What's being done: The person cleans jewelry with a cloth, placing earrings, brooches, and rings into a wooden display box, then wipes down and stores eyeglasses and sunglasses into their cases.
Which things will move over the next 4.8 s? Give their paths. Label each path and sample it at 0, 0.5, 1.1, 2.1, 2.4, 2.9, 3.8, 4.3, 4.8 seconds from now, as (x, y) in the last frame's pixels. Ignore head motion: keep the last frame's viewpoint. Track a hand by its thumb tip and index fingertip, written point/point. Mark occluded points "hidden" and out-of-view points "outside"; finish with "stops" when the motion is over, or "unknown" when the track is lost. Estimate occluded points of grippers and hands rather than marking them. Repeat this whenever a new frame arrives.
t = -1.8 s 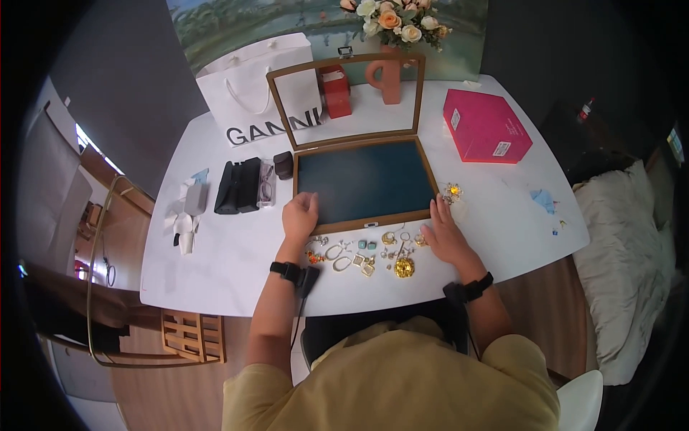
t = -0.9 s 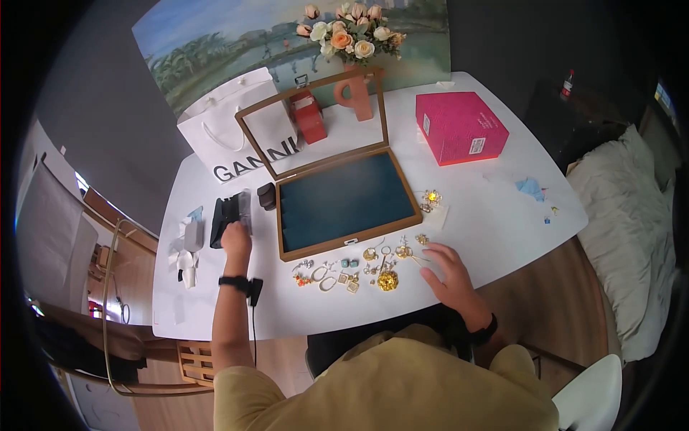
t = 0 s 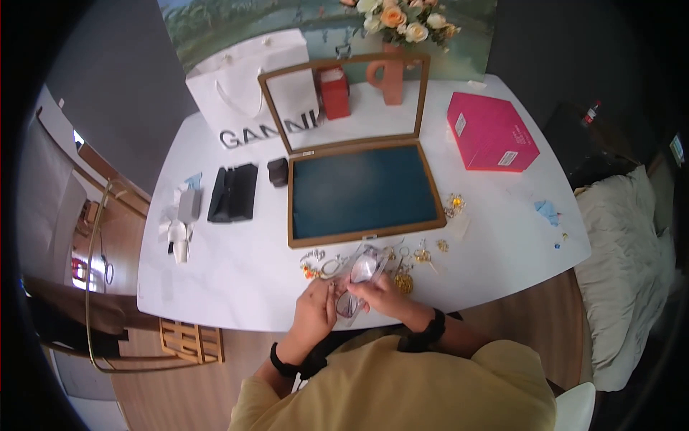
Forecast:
clear plastic glasses case: (358, 282) (350, 288) (338, 299) (334, 283) (273, 231) (268, 216) (261, 196) stops
purple-framed eyeglasses: (357, 283) (349, 287) (316, 280) (265, 263) stops
small brown leather case: (278, 171) (278, 171) (278, 171) (278, 171) (278, 171) (278, 167) (351, 258) (360, 281) (349, 301)
left hand: (334, 292)/(337, 281) (327, 299)/(331, 283) (310, 294)/(315, 291) (312, 287)/(297, 260) (281, 262)/(258, 233) (283, 176)/(264, 170) (332, 228)/(319, 222) (343, 283)/(340, 278) (336, 309)/(340, 306)
right hand: (348, 286)/(345, 285) (340, 283)/(345, 260) (333, 277)/(330, 268) (345, 264)/(338, 255) (330, 268)/(326, 248) (362, 280)/(359, 261) (341, 287)/(338, 252) (352, 302)/(353, 267) (341, 320)/(347, 302)

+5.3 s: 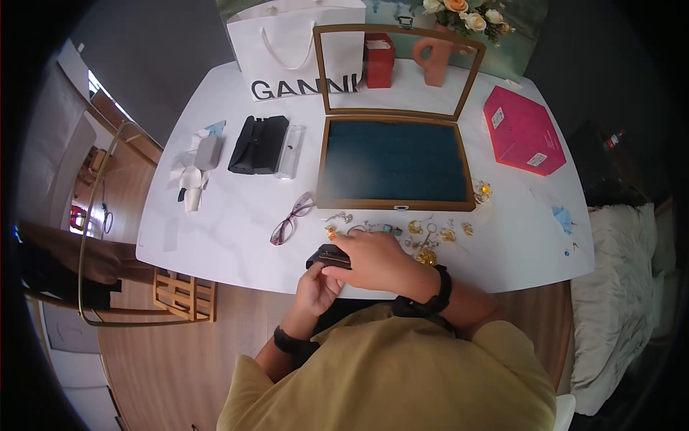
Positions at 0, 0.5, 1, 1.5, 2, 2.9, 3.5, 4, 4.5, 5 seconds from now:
small brown leather case: (333, 256) (332, 250) (321, 252) (371, 229) (358, 230) (310, 143) stops
small folding glasses: hidden hidden hidden (247, 224) (268, 210) stops
black rectangular glasses case: (271, 144) (271, 144) (271, 144) (271, 144) (271, 144) (273, 137) (264, 130) (378, 241) (388, 235) (389, 241)
left hand: (322, 259)/(336, 252) (313, 257)/(325, 250) (303, 259)/(317, 253) (252, 219)/(246, 218) (292, 235)/(276, 207) (277, 153)/(259, 142) (271, 159)/(255, 158) (338, 252)/(373, 255) (359, 266)/(362, 229) (361, 271)/(367, 239)
right hand: (329, 272)/(343, 250) (323, 263)/(341, 244) (312, 265)/(327, 249) (361, 231)/(367, 224) (364, 218)/(354, 230) (404, 269)/(396, 257) (390, 273)/(386, 261) (414, 240)/(419, 197) (424, 235)/(423, 209) (430, 235)/(421, 213)

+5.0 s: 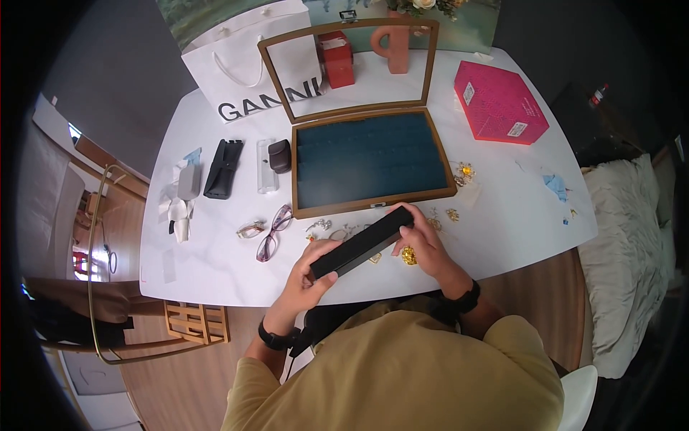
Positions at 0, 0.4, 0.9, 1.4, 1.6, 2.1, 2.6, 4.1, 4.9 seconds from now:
black rectangular glasses case: (362, 244) (363, 251) (366, 255) (359, 254) (355, 260) (366, 242) (363, 244) (346, 251) (230, 168)
thin dark-framed eyeglasses: hidden hidden hidden (368, 267) (366, 278) (372, 252) (307, 257) (224, 226) (224, 226)
left hand: (338, 277)/(340, 245) (341, 284)/(345, 251) (344, 289)/(349, 255) (322, 261)/(337, 249) (311, 250)/(326, 243) (352, 265)/(349, 256) (309, 264)/(307, 260) (291, 246)/(317, 237) (225, 177)/(223, 179)
right hand: (405, 230)/(393, 208) (399, 235)/(391, 214) (408, 232)/(394, 219) (403, 233)/(396, 219) (389, 237)/(382, 239) (404, 226)/(398, 236) (403, 226)/(398, 233) (404, 214)/(377, 222) (407, 226)/(392, 226)

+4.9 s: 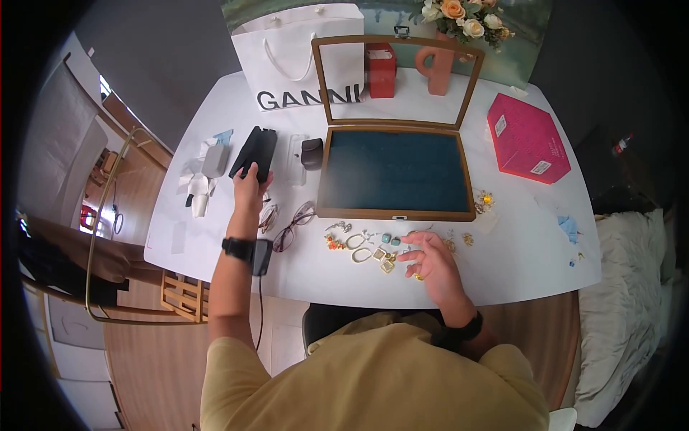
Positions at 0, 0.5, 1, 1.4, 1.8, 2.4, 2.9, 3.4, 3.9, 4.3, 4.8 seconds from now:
black rectangular glasses case: (263, 155) (284, 143) stops
black leather pouch with strap: (244, 152) (253, 152) (300, 155) (401, 242) (387, 260) (386, 267) (384, 265) (400, 273) (380, 263) (255, 159) (254, 145)
dark square sunglasses: hidden hidden hidden hidden hidden (378, 263) (341, 245) (234, 199) stops
left hand: (255, 162)/(252, 164) (251, 161)/(236, 159) (276, 177)/(279, 165) (370, 270)/(389, 241) (325, 216)/(322, 214) (357, 281)/(365, 261) (347, 261)/(335, 245) (233, 197)/(227, 193) (350, 269)/(366, 259) (267, 187)/(260, 174) (247, 142)/(235, 136)
right hand: (427, 241)/(412, 239) (428, 249)/(416, 249) (406, 249)/(394, 244) (411, 241)/(399, 231) (404, 255)/(391, 245) (400, 270)/(389, 256) (421, 228)/(397, 226) (438, 230)/(414, 227) (418, 217)/(389, 219) (421, 221)/(401, 209) (455, 254)/(444, 247)

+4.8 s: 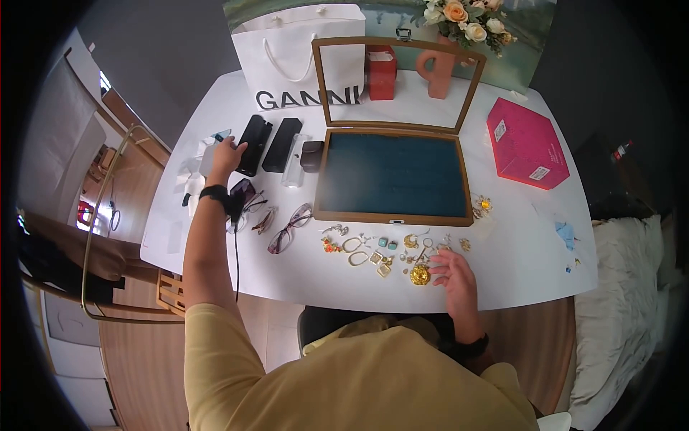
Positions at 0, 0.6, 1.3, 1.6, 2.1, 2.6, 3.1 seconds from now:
purple-framed eyeglasses: (290, 228) (264, 201) (222, 192) (220, 195) (217, 202) stops
dark square sunglasses: (238, 200) (238, 200) (238, 200) (229, 176) (288, 215) stops
left hand: (245, 142)/(233, 136) (259, 207)/(256, 205) (233, 201)/(228, 201) (234, 186)/(226, 188) (297, 230)/(288, 234) (325, 260)/(317, 267) (319, 259)/(312, 263)
right hand: (452, 259)/(441, 252) (447, 248)/(437, 245) (439, 252)/(430, 249) (438, 256)/(430, 251) (449, 260)/(442, 257) (458, 266)/(461, 270) (456, 267)/(458, 272)

